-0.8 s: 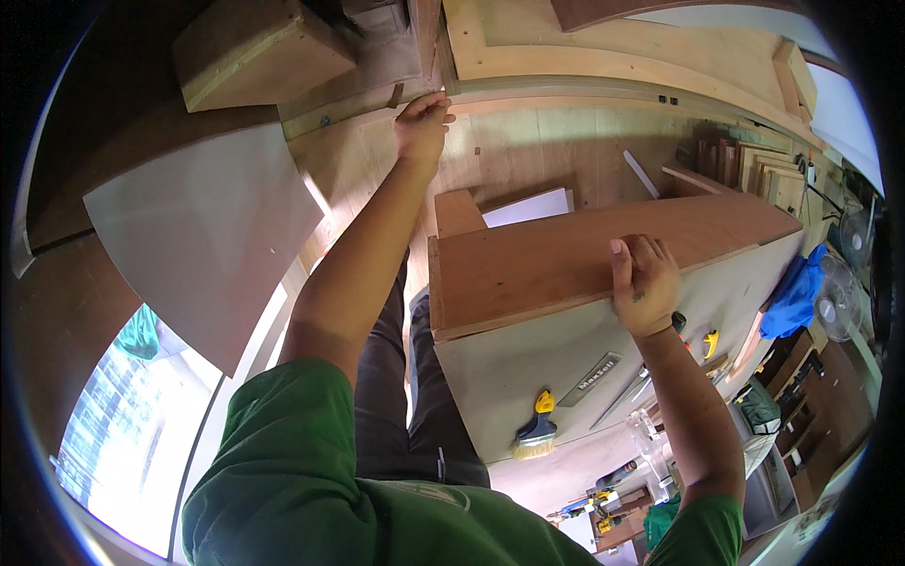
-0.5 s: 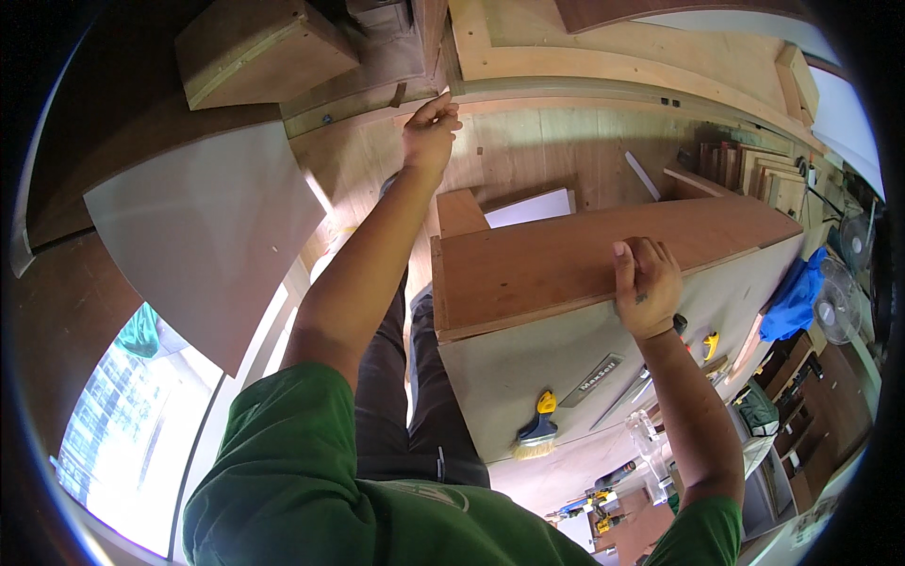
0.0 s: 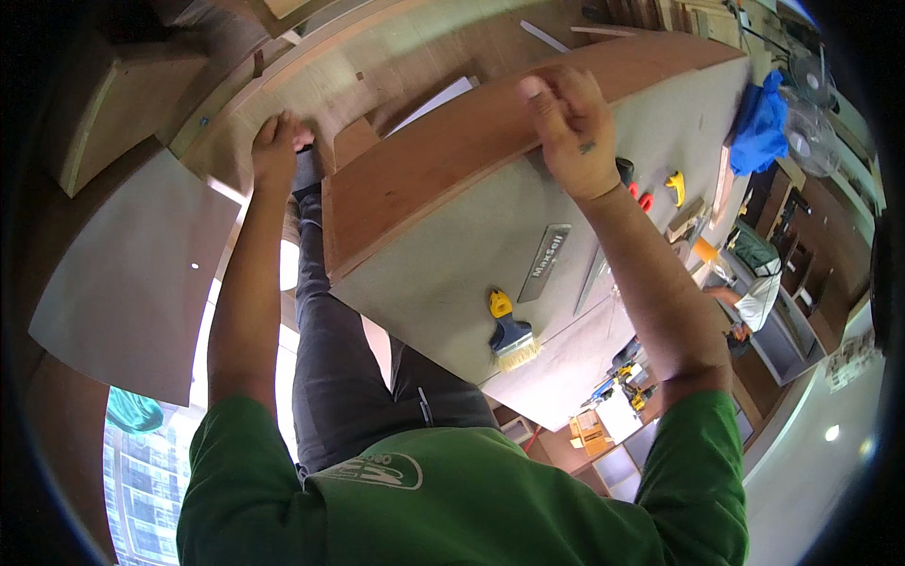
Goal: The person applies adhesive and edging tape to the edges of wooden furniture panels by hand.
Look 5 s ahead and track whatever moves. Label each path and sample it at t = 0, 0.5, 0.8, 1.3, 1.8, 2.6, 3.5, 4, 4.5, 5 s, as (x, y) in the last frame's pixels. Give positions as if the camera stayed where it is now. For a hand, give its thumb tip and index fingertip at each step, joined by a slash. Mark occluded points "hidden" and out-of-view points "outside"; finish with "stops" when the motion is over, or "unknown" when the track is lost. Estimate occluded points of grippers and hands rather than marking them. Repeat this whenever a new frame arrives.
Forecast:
flat metal MaxSell blade: (544, 263) (549, 257) (549, 270) (327, 94) (300, 63) (293, 50) (291, 48) (299, 59) (299, 57) (336, 50)
left hand: (287, 113)/(297, 125) (307, 159)/(303, 170) (310, 148)/(309, 161) (308, 137)/(276, 94) (297, 85)/(278, 58) (302, 74)/(278, 45) (306, 77)/(281, 45) (295, 92)/(282, 49) (269, 21)/(273, 31) (272, 23)/(277, 42)
right hand: (533, 87)/(539, 89) (527, 280)/(556, 258) (543, 270)/(551, 259) (322, 93)/(332, 105) (295, 72)/(308, 81) (289, 63)/(309, 68) (285, 61)/(303, 64) (288, 80)/(293, 82) (291, 64)/(298, 66) (323, 55)/(335, 63)

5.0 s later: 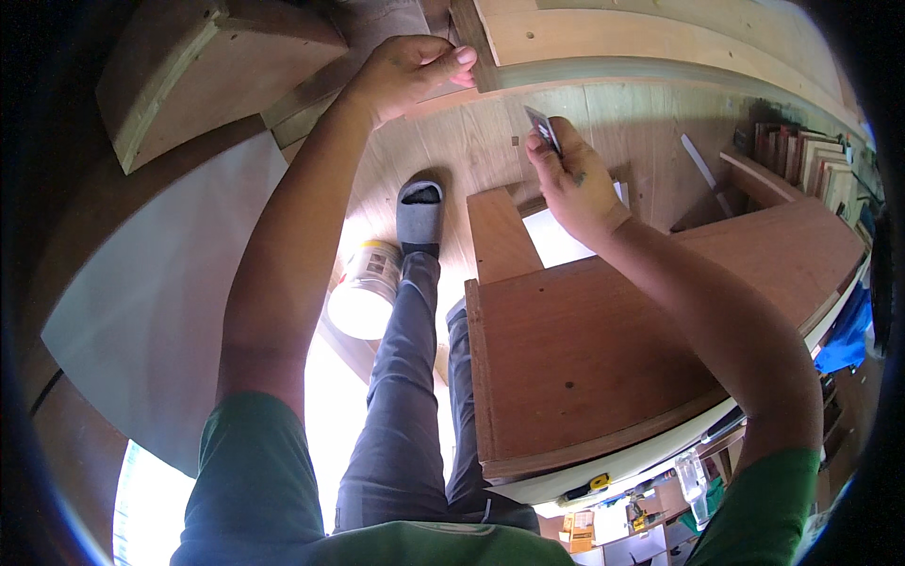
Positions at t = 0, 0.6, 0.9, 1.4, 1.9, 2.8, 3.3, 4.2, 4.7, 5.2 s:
flat metal MaxSell blade: (544, 133) (589, 133) (575, 116) (547, 118) (539, 110) (599, 130) (737, 401) (774, 355) outside outside
left hand: (476, 54)/(465, 78) (479, 54)/(467, 75) (484, 58)/(469, 74) (487, 61)/(468, 76) (488, 67)/(461, 46) (482, 70)/(447, 44) (433, 70)/(453, 18) (452, 55)/(430, 33) (492, 80)/(483, 83) (493, 75)/(479, 78)
right hand: (530, 137)/(536, 149) (555, 121)/(544, 119) (540, 99)/(545, 107) (494, 85)/(535, 93) (493, 72)/(526, 78) (580, 123)/(582, 151) (729, 371)/(740, 367) (777, 330)/(765, 307) outside/(539, 23) outside/(534, 31)

